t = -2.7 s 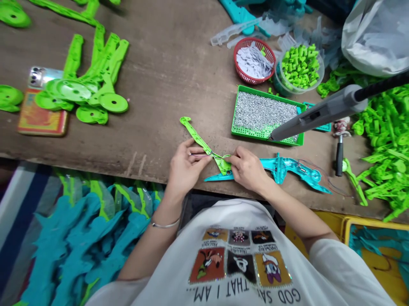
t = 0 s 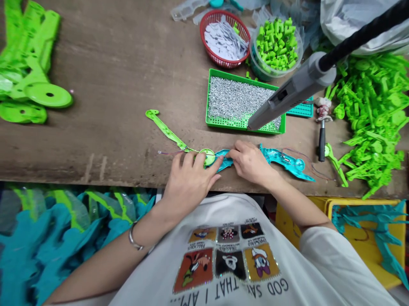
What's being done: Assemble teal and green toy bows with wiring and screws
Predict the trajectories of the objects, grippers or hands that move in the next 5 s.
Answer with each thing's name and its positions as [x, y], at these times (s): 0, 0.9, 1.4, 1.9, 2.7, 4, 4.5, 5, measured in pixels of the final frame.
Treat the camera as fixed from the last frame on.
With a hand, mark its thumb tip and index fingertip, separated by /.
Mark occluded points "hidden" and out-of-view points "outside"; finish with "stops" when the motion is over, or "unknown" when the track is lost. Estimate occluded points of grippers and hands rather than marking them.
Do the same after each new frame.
teal bow body: [266, 156] [251, 157] [242, 156] [235, 161] stops
thin red wire with LED: [182, 152] [186, 153] [190, 153] [179, 148] [175, 142] [168, 137] stops
left hand: [216, 175]/[222, 157] [215, 174]/[223, 157] [215, 178]/[221, 160] [217, 178]/[220, 162] [215, 189]/[221, 160] stops
right hand: [233, 156]/[229, 158] [247, 154]/[245, 154] [246, 149]/[243, 151] [179, 146]/[176, 149] [173, 142]/[168, 141] [166, 130]/[158, 137] [169, 129]/[153, 125] [167, 129]/[155, 127]

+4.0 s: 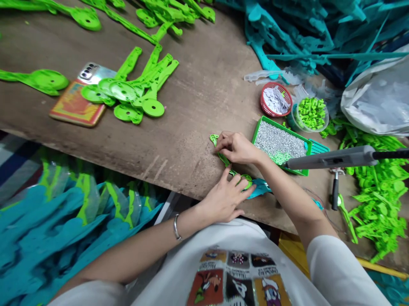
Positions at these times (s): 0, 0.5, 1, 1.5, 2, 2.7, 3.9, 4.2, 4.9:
green bow limb base half: [225, 161] [223, 159] [222, 158] [222, 158] [227, 162] [228, 161] stops
clear plastic blade insert: [262, 76] [262, 76] [262, 76] [262, 76] [262, 76] [262, 76] [272, 75] [260, 96] [219, 164]
thin red wire with LED: [222, 156] [221, 156] [221, 155] [222, 156] [232, 166] [236, 172] stops
left hand: [246, 212]/[257, 185] [246, 211]/[256, 185] [246, 212]/[255, 186] [246, 212]/[255, 187] [244, 209]/[251, 189] [224, 179]/[237, 171] [269, 74]/[259, 70] unknown
right hand: [222, 151]/[214, 154] [225, 151]/[215, 145] [223, 150]/[214, 146] [226, 158]/[216, 151] [249, 161]/[235, 147] [246, 187]/[239, 180] stops

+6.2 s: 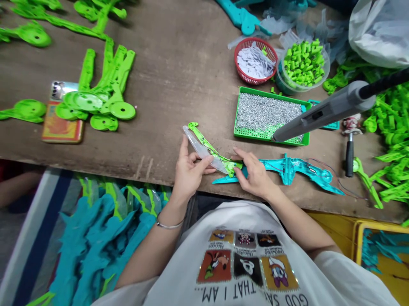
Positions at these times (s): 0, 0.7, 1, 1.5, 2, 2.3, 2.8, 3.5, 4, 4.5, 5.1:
green bow limb base half: [212, 150] [210, 150] [210, 150] [211, 151] [211, 150] [210, 149] [218, 156] [204, 143] hidden hidden hidden
clear plastic blade insert: [203, 151] [201, 153] [201, 152] [203, 155] [192, 147] [192, 147] [192, 147] [192, 147] [192, 147] [197, 159] [198, 165]
green bow limb cover half: [118, 91] [118, 91] [118, 91] [118, 91] [117, 86] [121, 88] [223, 120] [210, 139] [207, 141] [217, 152] [217, 155]
left hand: [215, 159]/[187, 137] [216, 160]/[188, 136] [216, 160]/[192, 133] [219, 160]/[194, 134] [133, 112]/[117, 97] [126, 101]/[113, 90] [211, 149]/[201, 141] [185, 123]/[184, 112] [185, 121]/[187, 112] [196, 125]/[190, 115] [194, 124]/[194, 123]
right hand: [236, 168]/[233, 148] [236, 169]/[225, 160] [236, 169]/[224, 159] [235, 169]/[224, 159] [235, 170]/[225, 157] [234, 169]/[225, 156] [232, 145]/[230, 127] [212, 155]/[210, 139] [208, 155]/[205, 141] [204, 149]/[204, 137] [198, 150]/[202, 150]

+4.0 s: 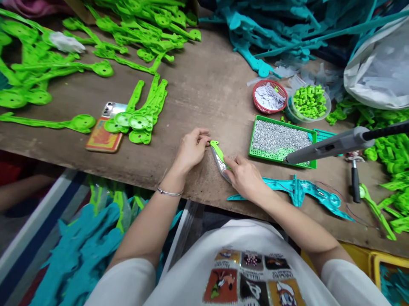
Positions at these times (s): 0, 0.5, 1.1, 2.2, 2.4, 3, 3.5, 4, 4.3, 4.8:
clear plastic blade insert: [221, 167] [226, 175] [234, 180] [240, 174] [242, 173] [254, 177] [273, 184] [276, 179] [274, 178] [271, 177]
green bow limb cover half: [222, 158] [230, 169] [232, 172] [233, 168] [235, 167] [244, 169] [256, 172] stops
left hand: [209, 140]/[210, 133] [217, 144]/[212, 135] [220, 144]/[217, 143] [246, 179]/[238, 175] [247, 178]/[239, 174] [259, 184]/[250, 175] [259, 168]/[249, 165] [257, 165]/[247, 162] stops
right hand: [227, 171]/[224, 158] [222, 165]/[222, 154] [219, 167]/[221, 166] [254, 191]/[250, 185] [255, 191]/[250, 185] [265, 193]/[257, 187] [274, 191]/[266, 184] [294, 153]/[289, 151] [276, 145]/[266, 144] [333, 137]/[306, 121]

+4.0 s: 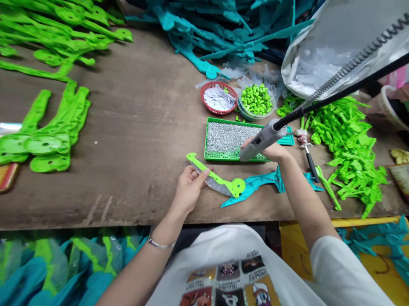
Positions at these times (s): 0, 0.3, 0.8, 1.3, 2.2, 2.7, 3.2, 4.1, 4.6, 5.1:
gray electric screwdriver: [263, 140] [263, 140] [263, 140] [272, 123] [259, 134] [253, 147] [247, 161] [249, 136] hidden hidden
right hand: [247, 151]/[244, 150] [229, 147]/[221, 146] [267, 132]/[249, 119] [245, 135]/[247, 121] [237, 135]/[242, 130] unknown

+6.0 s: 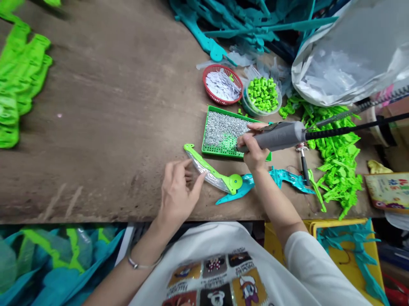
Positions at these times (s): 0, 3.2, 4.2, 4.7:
teal bow body: [275, 177] [241, 184] [223, 179] [236, 184]
gray electric screwdriver: [276, 137] [288, 144] stops
green bow limb half with round end: [316, 190] [328, 187] [337, 192] [296, 195]
left hand: [205, 175]/[194, 160] [266, 195]/[275, 188] [278, 175]/[274, 175] [268, 182]/[279, 173]
right hand: [244, 134]/[250, 128] [320, 193]/[320, 185] [311, 194]/[304, 188] [286, 195]/[279, 189]

